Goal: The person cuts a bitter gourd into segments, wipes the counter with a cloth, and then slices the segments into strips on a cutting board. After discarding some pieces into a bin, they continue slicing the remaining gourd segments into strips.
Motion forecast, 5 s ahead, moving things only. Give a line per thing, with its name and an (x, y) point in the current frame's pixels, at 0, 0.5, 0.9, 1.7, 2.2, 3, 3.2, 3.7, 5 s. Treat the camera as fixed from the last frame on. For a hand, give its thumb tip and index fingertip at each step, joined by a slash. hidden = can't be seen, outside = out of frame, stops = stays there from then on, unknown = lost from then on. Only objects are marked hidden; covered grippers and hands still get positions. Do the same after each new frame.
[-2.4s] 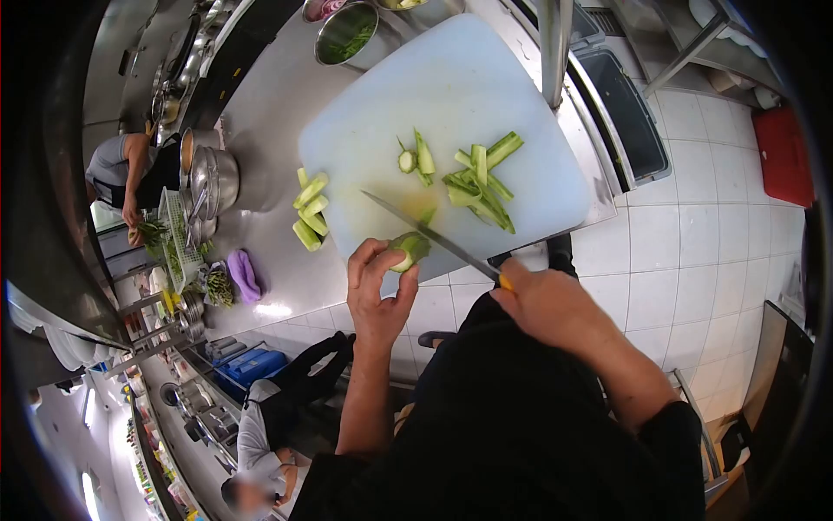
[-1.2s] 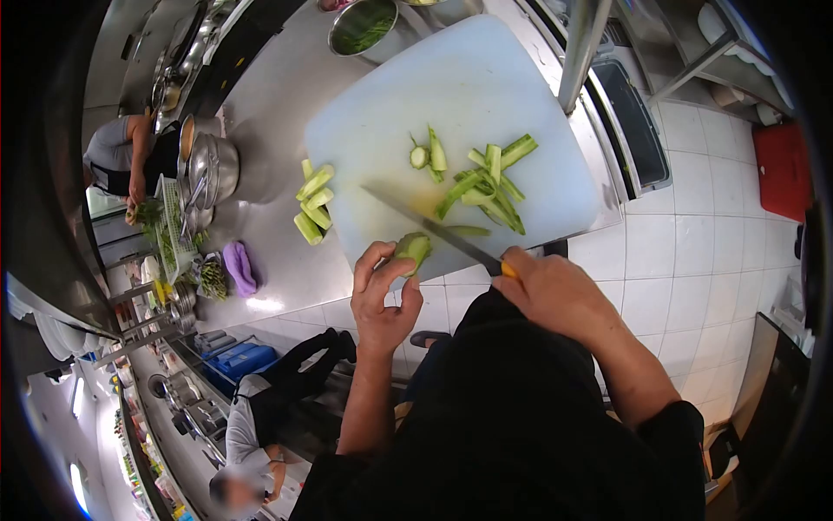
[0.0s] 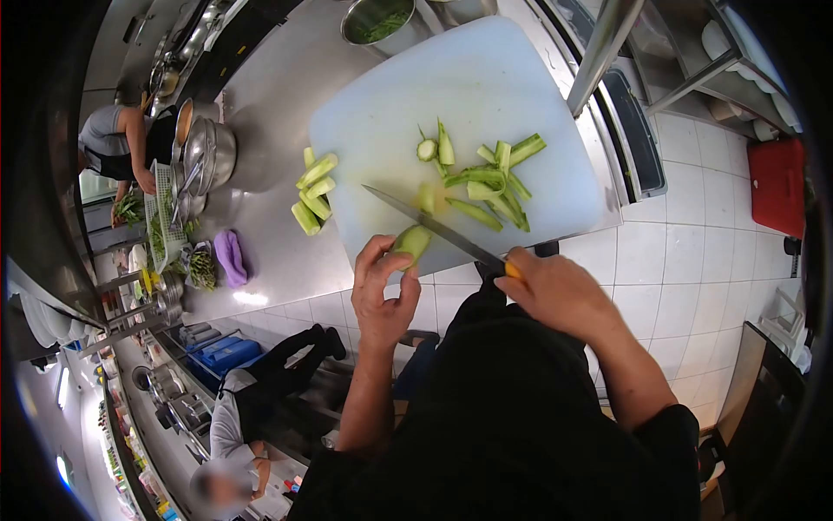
chef's knife with orange handle: (449, 234) (356, 262) (406, 243) (416, 201) (453, 126) (475, 86) (474, 97) (467, 106) (493, 203)
green gourd segment: (411, 245) (410, 238) (413, 237) (422, 237) (423, 225) (423, 206) (423, 206) (420, 203) (414, 213)
left hand: (411, 268)/(406, 255) (400, 270)/(397, 250) (406, 266)/(400, 255) (418, 263)/(402, 249) (360, 320)/(328, 307) (483, 326)/(483, 319) (472, 321)/(470, 315) (426, 261)/(347, 245) (410, 237)/(373, 223)
right hand: (506, 278)/(517, 267) (446, 281)/(435, 257) (483, 278)/(481, 256) (497, 269)/(506, 243) (527, 187)/(535, 172) (544, 138)/(551, 128) (540, 146)/(545, 132) (539, 155)/(538, 138) (559, 240)/(569, 216)

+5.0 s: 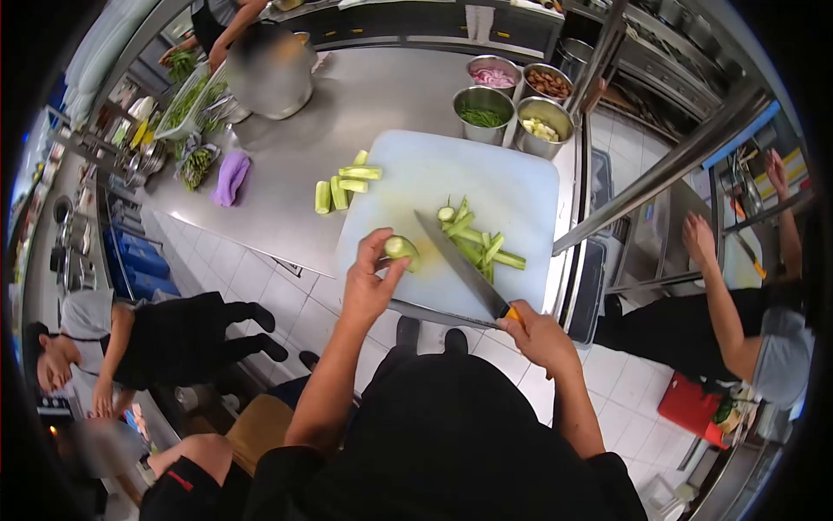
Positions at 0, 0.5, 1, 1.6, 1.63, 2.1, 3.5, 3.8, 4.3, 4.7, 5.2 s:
chef's knife with orange handle: (471, 275) (445, 258) (384, 237) (411, 250) (405, 244) (416, 250) (401, 235) (402, 237) (437, 274) (427, 249) (414, 258)
left hand: (405, 261)/(389, 235) (404, 273)/(406, 255) (399, 272)/(403, 255) (403, 272)/(404, 253) (403, 272)/(404, 254) (405, 271)/(407, 254) (409, 272)/(413, 249) (409, 272)/(411, 253) stops
right hand: (502, 320)/(514, 312) (470, 319)/(478, 299) (427, 297)/(431, 270) (440, 314)/(450, 294) (436, 309)/(446, 289) (444, 311)/(453, 297) (432, 303)/(446, 281) (432, 304)/(445, 282) (456, 333)/(466, 323) (452, 318)/(468, 298) (440, 324)/(451, 307)

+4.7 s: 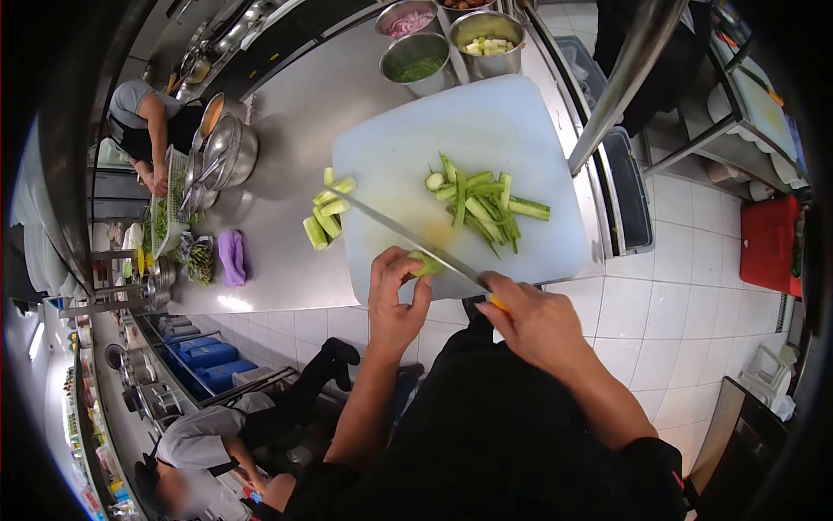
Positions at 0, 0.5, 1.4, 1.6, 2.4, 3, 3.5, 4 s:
chef's knife with orange handle: (424, 246) (419, 259) (402, 260) (409, 260) (445, 266) (460, 278) (541, 234) (558, 242)
green gourd segment: (423, 263) (426, 261) (424, 262) (424, 264) (423, 268) (419, 267) (340, 231) (341, 228)
pile of green gourd peel strips: (485, 206) (485, 206) (485, 206) (485, 206) (485, 206) (485, 206) (485, 206) (503, 191)
left hand: (425, 278)/(418, 260) (424, 277)/(417, 258) (420, 280)/(415, 262) (420, 279)/(415, 262) (418, 285)/(416, 269) (415, 280)/(410, 272) (369, 220)/(348, 195) (531, 207)/(483, 164)
right hand: (487, 307)/(494, 278) (479, 316)/(482, 292) (466, 314)/(472, 287) (468, 314)/(475, 290) (503, 320)/(515, 301) (505, 329)/(516, 314) (583, 295)/(593, 289) (577, 281)/(587, 277)

